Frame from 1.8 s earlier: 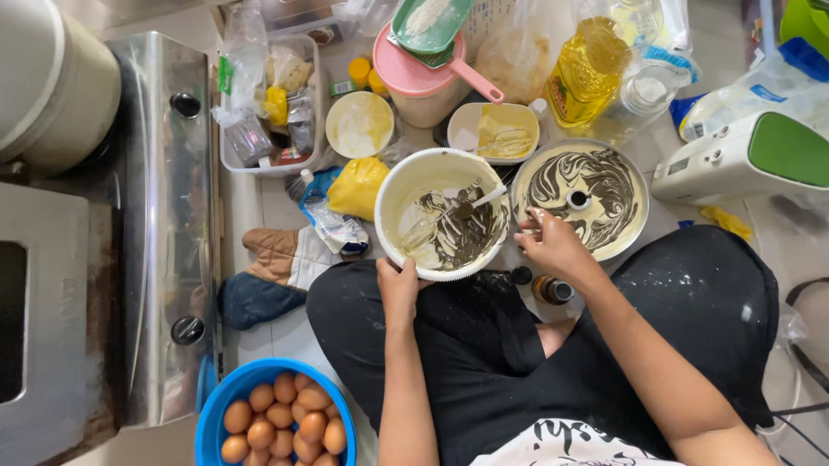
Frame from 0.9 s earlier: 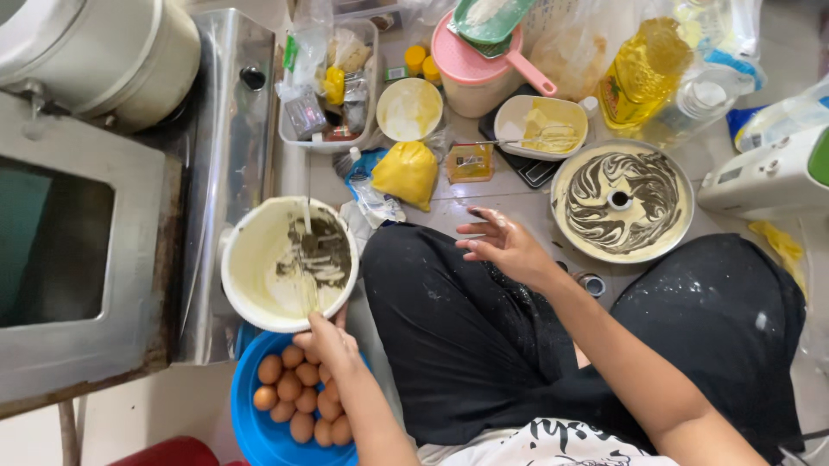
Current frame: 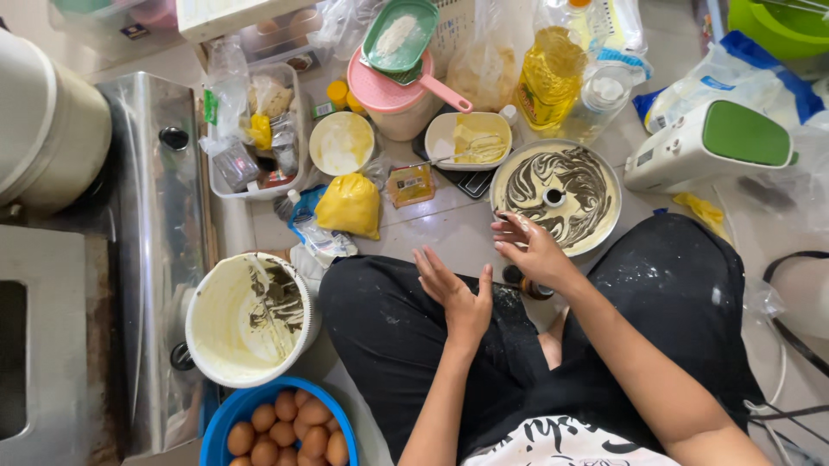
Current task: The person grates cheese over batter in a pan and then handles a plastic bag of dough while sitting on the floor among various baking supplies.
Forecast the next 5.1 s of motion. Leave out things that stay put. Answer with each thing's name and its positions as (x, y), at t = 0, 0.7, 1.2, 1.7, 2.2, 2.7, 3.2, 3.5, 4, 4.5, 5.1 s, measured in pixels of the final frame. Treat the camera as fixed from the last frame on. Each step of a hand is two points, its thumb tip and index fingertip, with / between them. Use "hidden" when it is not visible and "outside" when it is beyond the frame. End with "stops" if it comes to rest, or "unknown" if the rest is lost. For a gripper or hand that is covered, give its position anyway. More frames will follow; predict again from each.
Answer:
white rectangular dish with melted butter and beater: (468, 140) (468, 140) (466, 133) (431, 190) (426, 203) stops
metal grater with pink handle: (414, 74) (414, 74) (414, 74) (414, 74) (414, 74) (383, 87) (390, 156) (484, 187) (521, 203) (515, 186) (521, 184)
small block of cheese: hidden (469, 132) (504, 117) (462, 179) (489, 93) (424, 116) (499, 177) (598, 164) (533, 202) (524, 188) (545, 162)
left hand: (490, 267)/(426, 247) (470, 219)/(464, 216) (408, 155)/(391, 167) (382, 218)/(374, 227) (418, 166)/(396, 158) (409, 134)/(402, 125) (425, 180)/(424, 176) (490, 232)/(493, 229) (518, 244)/(520, 232) (517, 229)/(517, 226) (520, 221)/(520, 216)
right hand: (498, 246)/(500, 212) (465, 141)/(475, 126) (492, 120)/(510, 111) (456, 196)/(461, 183) (488, 90)/(485, 82) (423, 118)/(419, 113) (497, 184)/(483, 161) (604, 172)/(598, 151) (529, 216)/(535, 187) (522, 198)/(525, 175) (541, 173)/(549, 150)

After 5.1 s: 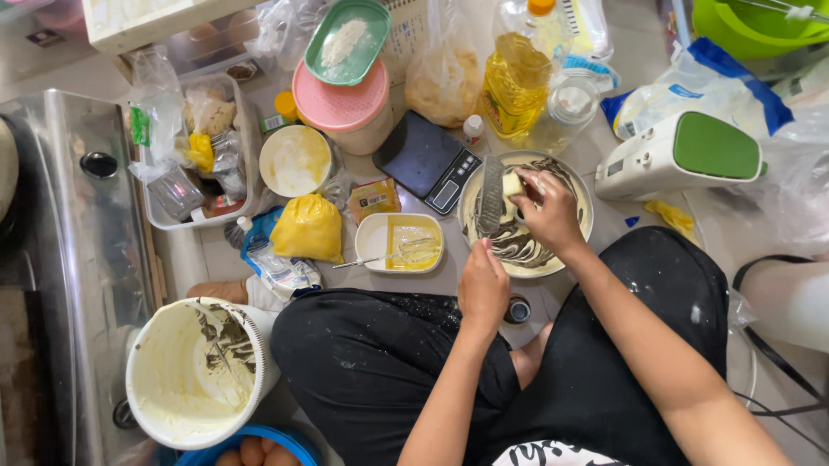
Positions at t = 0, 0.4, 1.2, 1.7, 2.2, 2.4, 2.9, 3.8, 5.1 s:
round tube pan of marbled batter: (525, 214) (525, 214) (507, 221) (475, 249) stops
metal grater with pink handle: (490, 207) (480, 198) (464, 215) (452, 232) (459, 227) (458, 220) (438, 228) (472, 201) (502, 222)
small block of cheese: (513, 185) (488, 199) (548, 183) (472, 229) (474, 194) (460, 232) (465, 193) (472, 216) (523, 202)
left hand: (490, 252)/(490, 243) (488, 245)/(485, 237) (458, 263)/(462, 253) (452, 281)/(453, 268) (458, 277)/(458, 268) (456, 271)/(455, 261) (440, 276)/(439, 264) (469, 253)/(467, 244) (498, 264)/(499, 257)
right hand: (509, 198)/(517, 173) (488, 206)/(492, 187) (547, 192)/(551, 174) (470, 242)/(474, 219) (469, 206)/(481, 187) (461, 242)/(463, 219) (461, 208)/(472, 186) (468, 228)/(476, 207) (523, 215)/(527, 187)

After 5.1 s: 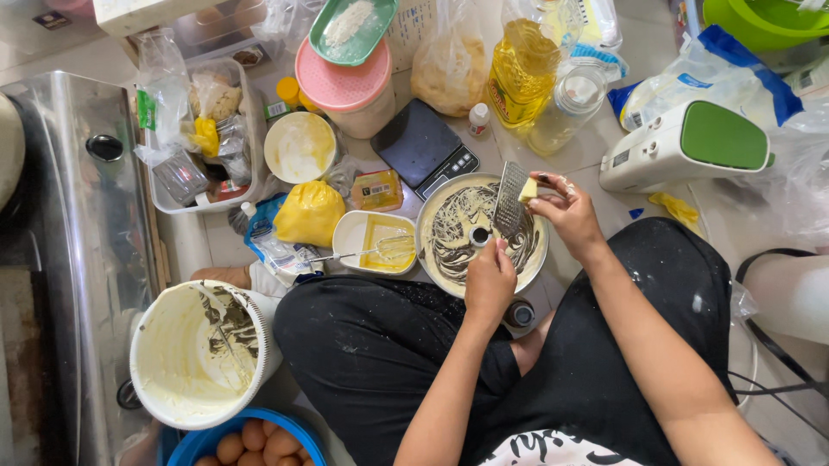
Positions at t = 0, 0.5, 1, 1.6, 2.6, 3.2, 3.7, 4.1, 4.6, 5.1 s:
round tube pan of marbled batter: (481, 237) (481, 237) (485, 231) (495, 221) (495, 221) (495, 221) (495, 221) (495, 221) (495, 221) (506, 210)
metal grater with pink handle: (508, 211) (446, 230) (443, 194) (470, 200) (456, 211) (448, 213) (449, 218) (462, 229) (440, 214) (460, 133)
small block of cheese: (528, 190) (539, 193) (549, 186) (497, 203) (464, 217) (454, 225) (458, 204) (471, 219) (522, 167) (537, 239)
left hand: (502, 252)/(503, 245) (448, 275)/(445, 263) (447, 243)/(445, 229) (467, 248)/(467, 234) (459, 259)/(461, 249) (458, 264)/(451, 251) (455, 263)/(446, 250) (466, 277)/(459, 263) (453, 262)/(448, 248) (460, 183)/(458, 168)
right hand: (528, 203)/(533, 176) (539, 194)/(538, 188) (542, 187)/(548, 180) (490, 213)/(501, 182) (462, 226)/(459, 210) (453, 232)/(457, 217) (453, 212)/(461, 197) (464, 227)/(472, 211) (515, 175)/(522, 161) (529, 242)/(538, 228)

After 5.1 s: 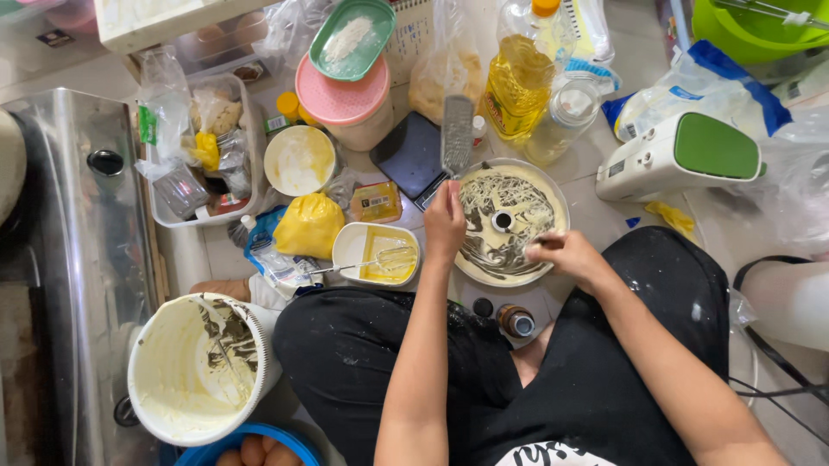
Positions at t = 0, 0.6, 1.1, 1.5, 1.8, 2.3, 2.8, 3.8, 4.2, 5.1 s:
metal grater with pink handle: (456, 146) (473, 212) (458, 221) (468, 222) (455, 219) (454, 227) (454, 209) (466, 207) (465, 217) (457, 200)
small block of cheese: (534, 250) (481, 222) (476, 214) (475, 209) (460, 239) (485, 188) (536, 177) (468, 211) (477, 190) (458, 222)
left hand: (456, 196)/(454, 181) (481, 266)/(473, 249) (466, 264)/(462, 250) (476, 270)/(471, 255) (464, 267)/(457, 252) (460, 274)/(453, 255) (466, 257)/(457, 241) (471, 256)/(468, 241) (470, 264)/(463, 248) (462, 252)/(454, 236)
right hand: (526, 253)/(535, 238) (477, 230)/(482, 216) (473, 224)/(475, 208) (470, 218)/(474, 206) (459, 245)/(458, 236) (476, 196)/(485, 182) (532, 187)/(535, 170) (468, 216)/(468, 205) (476, 199)/(483, 181) (459, 225)/(459, 222)

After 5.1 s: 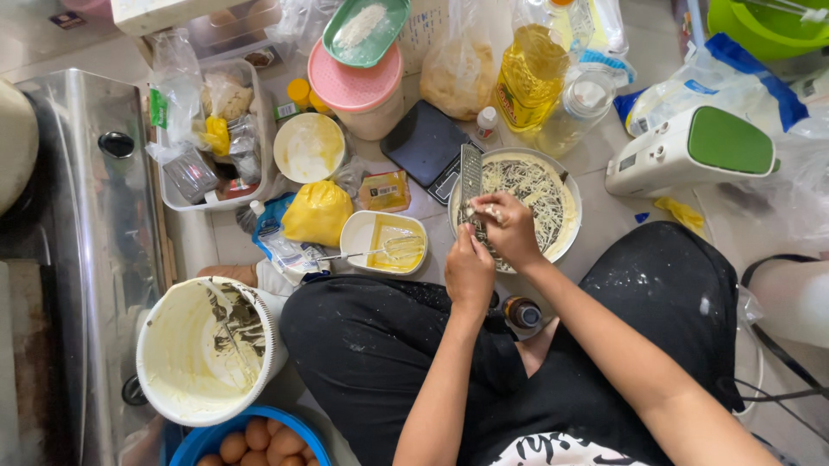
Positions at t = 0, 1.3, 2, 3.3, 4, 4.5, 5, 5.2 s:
metal grater with pink handle: (470, 189) (448, 166) (481, 198) (477, 195) (477, 211) (488, 191) (454, 210) (458, 209)
small block of cheese: (471, 211) hidden (485, 198) hidden hidden hidden hidden hidden
left hand: (474, 240)/(466, 225) (471, 217)/(458, 204) (484, 248)/(478, 229) (476, 247)/(472, 228) (474, 261)/(470, 242) (489, 240)/(480, 221) (463, 259)/(456, 242) (471, 259)/(463, 244)
right hand: (471, 213)/(472, 211) (541, 230)/(543, 211) (482, 204)/(489, 192) (472, 221)/(478, 211) (487, 176)/(492, 168) (497, 184)/(504, 176) (544, 168)/(553, 158) (557, 163)/(562, 155)

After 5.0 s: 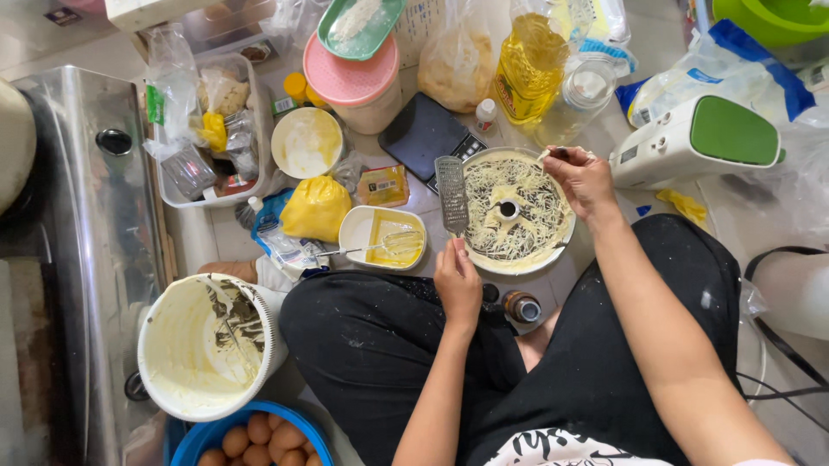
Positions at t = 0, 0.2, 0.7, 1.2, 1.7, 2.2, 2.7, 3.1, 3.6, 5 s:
metal grater with pink handle: (452, 205) (456, 204) (457, 144) (440, 198) (464, 219) (463, 231) (453, 231) (456, 237) (461, 223) (413, 222)
left hand: (461, 254)/(455, 237) (470, 254)/(462, 239) (464, 197)/(459, 184) (447, 249)/(445, 234) (467, 269)/(461, 252) (461, 282)/(457, 264) (458, 279)/(454, 264) (462, 282)/(463, 271) (466, 272)/(468, 257) (429, 264)/(433, 255)
right hand: (543, 162)/(552, 151) (557, 156)/(562, 148) (548, 203)/(559, 192) (504, 223)/(506, 210) (455, 233)/(465, 218) (466, 199)/(497, 176) (453, 221)/(464, 176) (466, 230)/(462, 186) (521, 173)/(462, 200) (481, 300)/(484, 302)

